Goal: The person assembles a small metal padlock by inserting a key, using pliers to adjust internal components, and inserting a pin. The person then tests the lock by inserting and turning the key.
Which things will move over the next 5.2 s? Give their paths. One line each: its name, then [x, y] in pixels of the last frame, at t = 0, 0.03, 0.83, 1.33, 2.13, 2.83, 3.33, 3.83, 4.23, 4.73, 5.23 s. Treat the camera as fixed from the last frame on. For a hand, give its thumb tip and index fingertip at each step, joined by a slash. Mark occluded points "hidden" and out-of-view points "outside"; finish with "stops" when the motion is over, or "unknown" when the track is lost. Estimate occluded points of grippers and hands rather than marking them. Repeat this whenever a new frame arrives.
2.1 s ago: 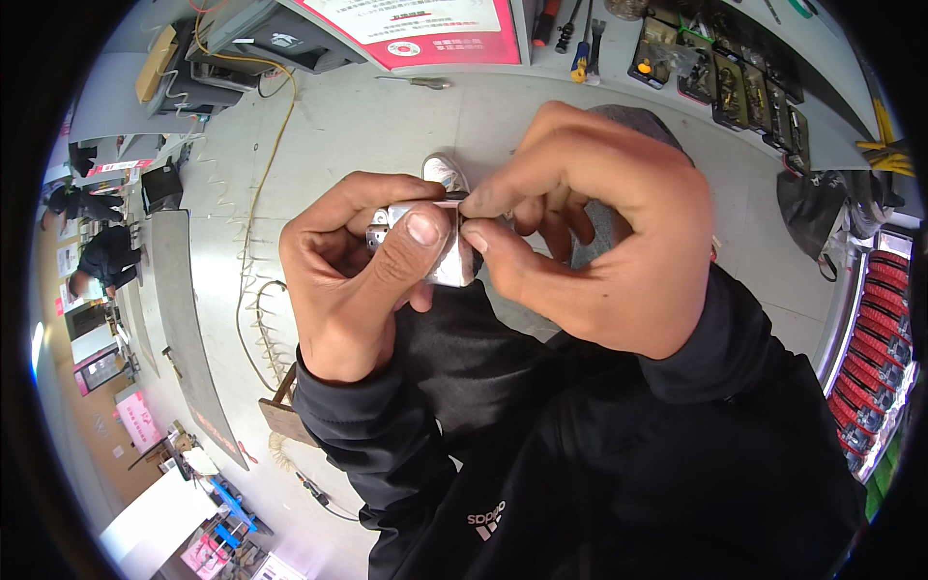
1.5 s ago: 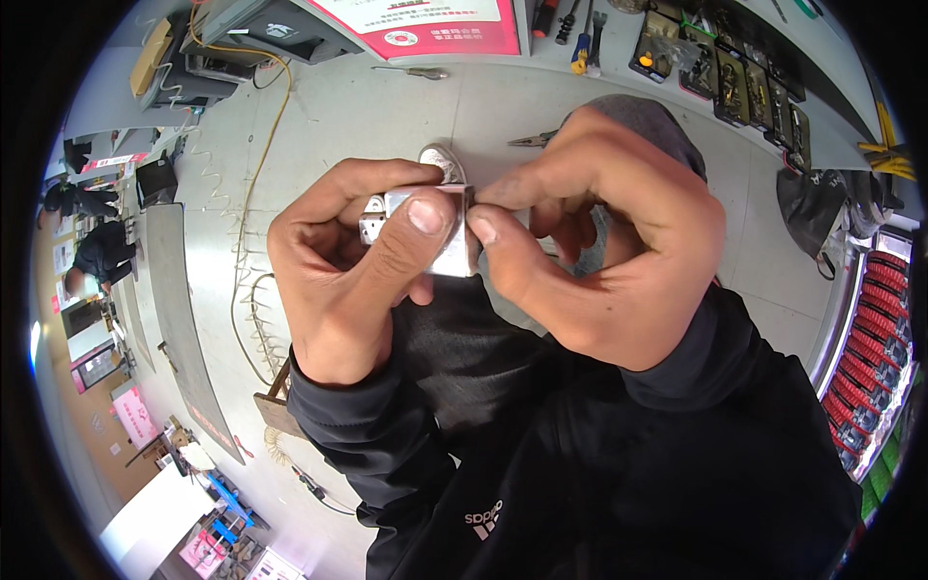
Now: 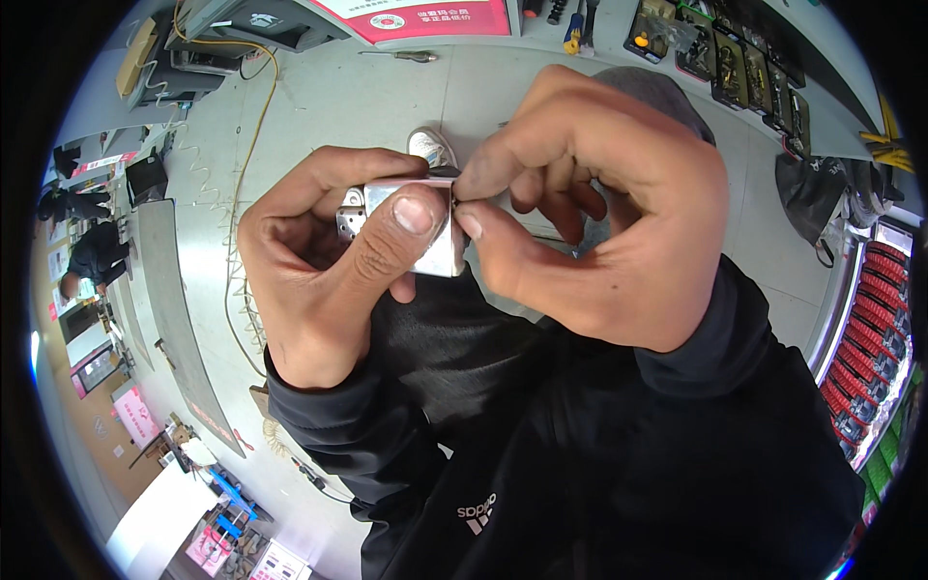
right hand: [489, 215]/[482, 191] [488, 215]/[483, 192] [493, 213]/[491, 189] [502, 208]/[492, 192] [496, 201]/[494, 189] [498, 197]/[496, 186] [499, 197]/[498, 186] [497, 196]/[495, 185] [494, 199]/[492, 189] [496, 198]/[494, 188] [485, 203]/[499, 190]

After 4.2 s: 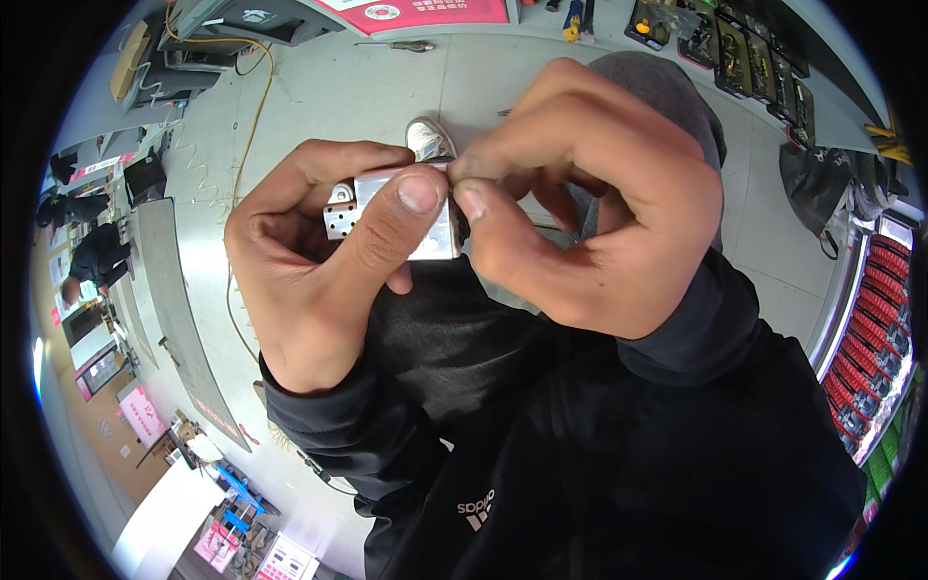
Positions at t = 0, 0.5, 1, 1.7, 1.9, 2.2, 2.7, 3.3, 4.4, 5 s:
left hand: [409, 167]/[402, 156] [408, 164]/[401, 154] [404, 164]/[400, 154] [408, 176]/[402, 163] [406, 162]/[401, 158] [413, 172]/[399, 160] [415, 176]/[397, 161] stops
right hand: [489, 192]/[485, 181] [491, 191]/[487, 180] [479, 197]/[493, 183] [470, 203]/[467, 175] [479, 196]/[475, 168] [475, 198]/[470, 173] [481, 196]/[478, 175] [483, 201]/[480, 177] [472, 209]/[496, 180] [481, 213]/[503, 186]

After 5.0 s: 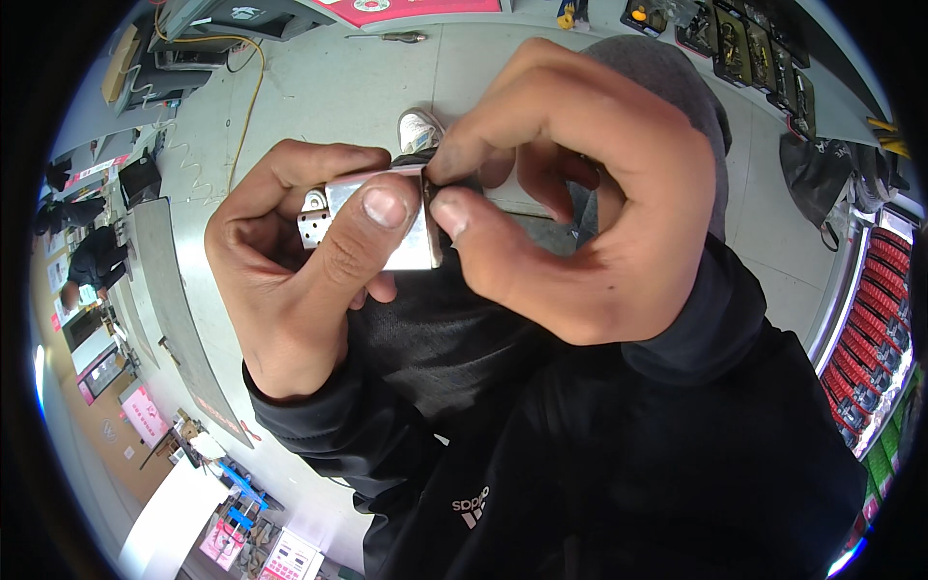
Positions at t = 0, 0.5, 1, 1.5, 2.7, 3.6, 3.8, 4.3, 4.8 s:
right hand: [462, 212]/[483, 184] [465, 208]/[484, 179] [463, 205]/[482, 179] [459, 204]/[474, 169] [470, 192]/[472, 169] [468, 196]/[470, 169] [468, 194]/[471, 168] [456, 199]/[476, 174] [457, 208]/[476, 167]

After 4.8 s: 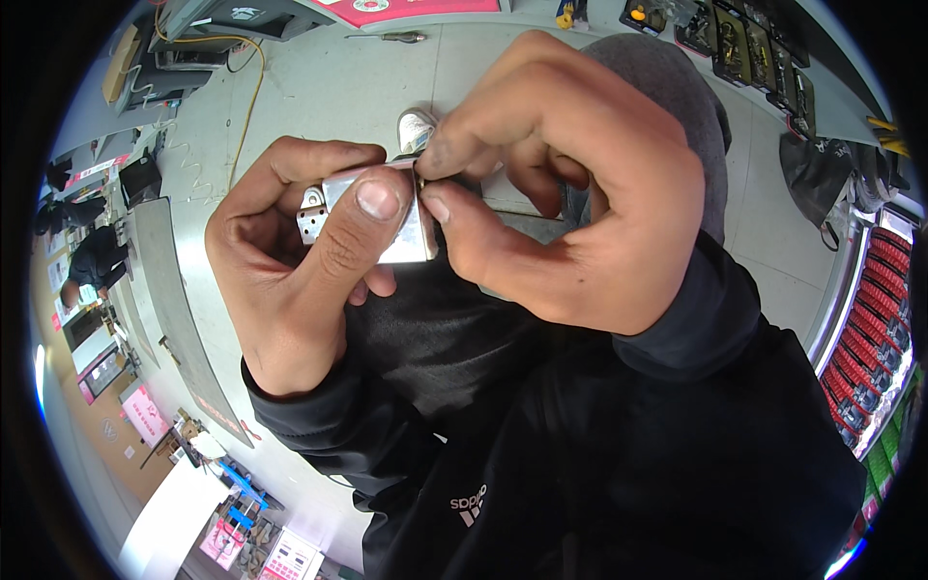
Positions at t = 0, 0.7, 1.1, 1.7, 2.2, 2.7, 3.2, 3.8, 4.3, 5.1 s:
silver metal lighter insert: [370, 213] [370, 212] [371, 212] [366, 214] [367, 216] [370, 215] [371, 210] [367, 213] [361, 207] [376, 192]
left hand: [388, 179]/[374, 164] [385, 176]/[371, 163] [381, 169]/[372, 157] [374, 173]/[368, 158] [385, 178]/[369, 160] [380, 171]/[371, 157] [387, 176]/[370, 159] [382, 177]/[369, 159] [357, 166]/[358, 149] [367, 148]/[368, 151]
right hand: [450, 206]/[468, 165] [462, 191]/[462, 166] [456, 187]/[462, 168] [439, 205]/[460, 166] [450, 197]/[461, 168] [453, 200]/[461, 168] [450, 207]/[469, 170] [467, 217]/[478, 164] [449, 245]/[452, 201] [442, 212]/[474, 190]

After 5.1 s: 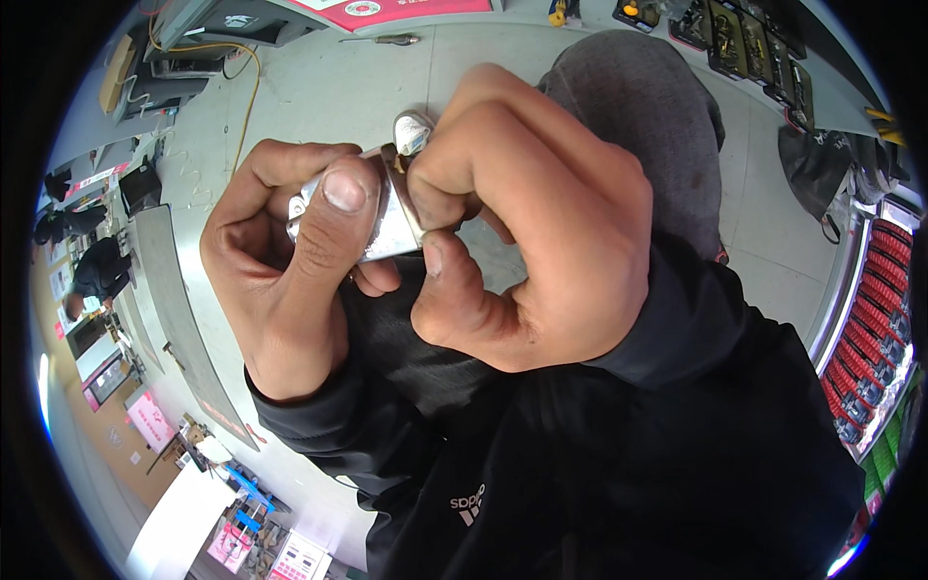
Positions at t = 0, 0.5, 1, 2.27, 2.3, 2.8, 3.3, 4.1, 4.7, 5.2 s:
silver metal lighter insert: [360, 207] [363, 215] [355, 213] [295, 216] [294, 220] [297, 267] [316, 274] [322, 234] [327, 233] [319, 210]
left hand: [348, 166]/[353, 165] [332, 176]/[349, 174] [335, 187]/[341, 168] [244, 157]/[309, 164] [245, 161]/[309, 169] [264, 185]/[308, 219] [291, 182]/[341, 221] [321, 152]/[344, 173] [328, 149]/[357, 167] [313, 138]/[336, 172]
right hand: [426, 225]/[456, 203] [442, 222]/[459, 206] [421, 240]/[456, 227] [301, 151]/[391, 131] [298, 162]/[381, 143] [312, 197]/[383, 213] [329, 255]/[397, 237] [389, 218]/[358, 215] [440, 210]/[355, 217] [457, 221]/[371, 211]

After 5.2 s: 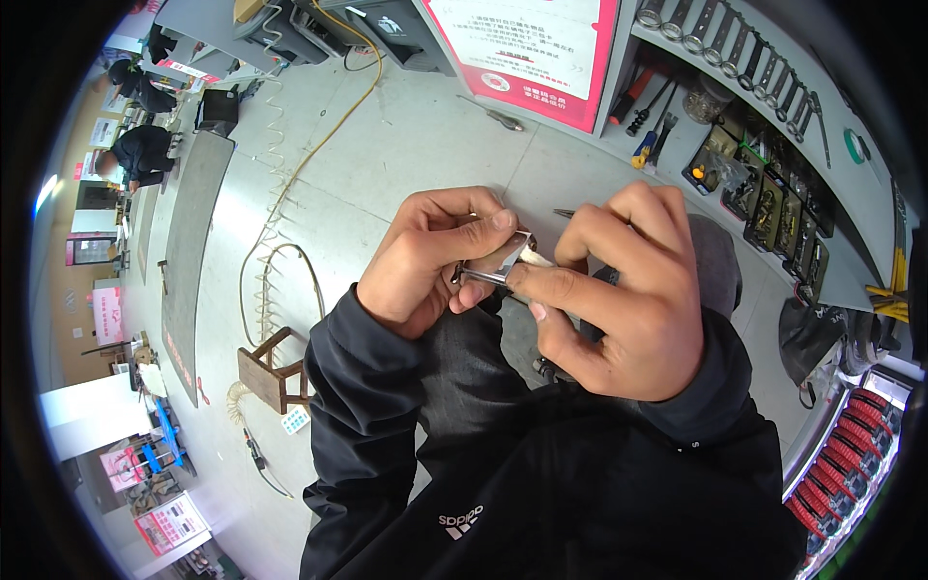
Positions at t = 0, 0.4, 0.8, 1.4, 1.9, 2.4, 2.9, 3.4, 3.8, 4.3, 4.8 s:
silver metal lighter insert: [493, 258] [501, 262] [520, 260] [540, 247] [554, 283] [565, 298] [565, 296] [559, 293] [562, 293] [561, 294] [564, 304]
left hand: [506, 213]/[510, 241] [515, 215]/[516, 243] [539, 240]/[531, 238] [522, 275]/[510, 240] [533, 298]/[525, 263] [538, 316]/[522, 291] [538, 315]/[522, 290] [546, 309]/[510, 263] [553, 316]/[505, 281] [553, 317]/[492, 289] [537, 334]/[504, 283]
right hand: [566, 302]/[536, 278] [570, 306]/[558, 290] [548, 266]/[552, 233] [565, 267]/[570, 229] [555, 299]/[569, 260] [562, 297]/[574, 270] [563, 294]/[577, 272] [558, 286]/[587, 271] [558, 289]/[591, 271] [561, 297]/[581, 276] [571, 275]/[593, 277]

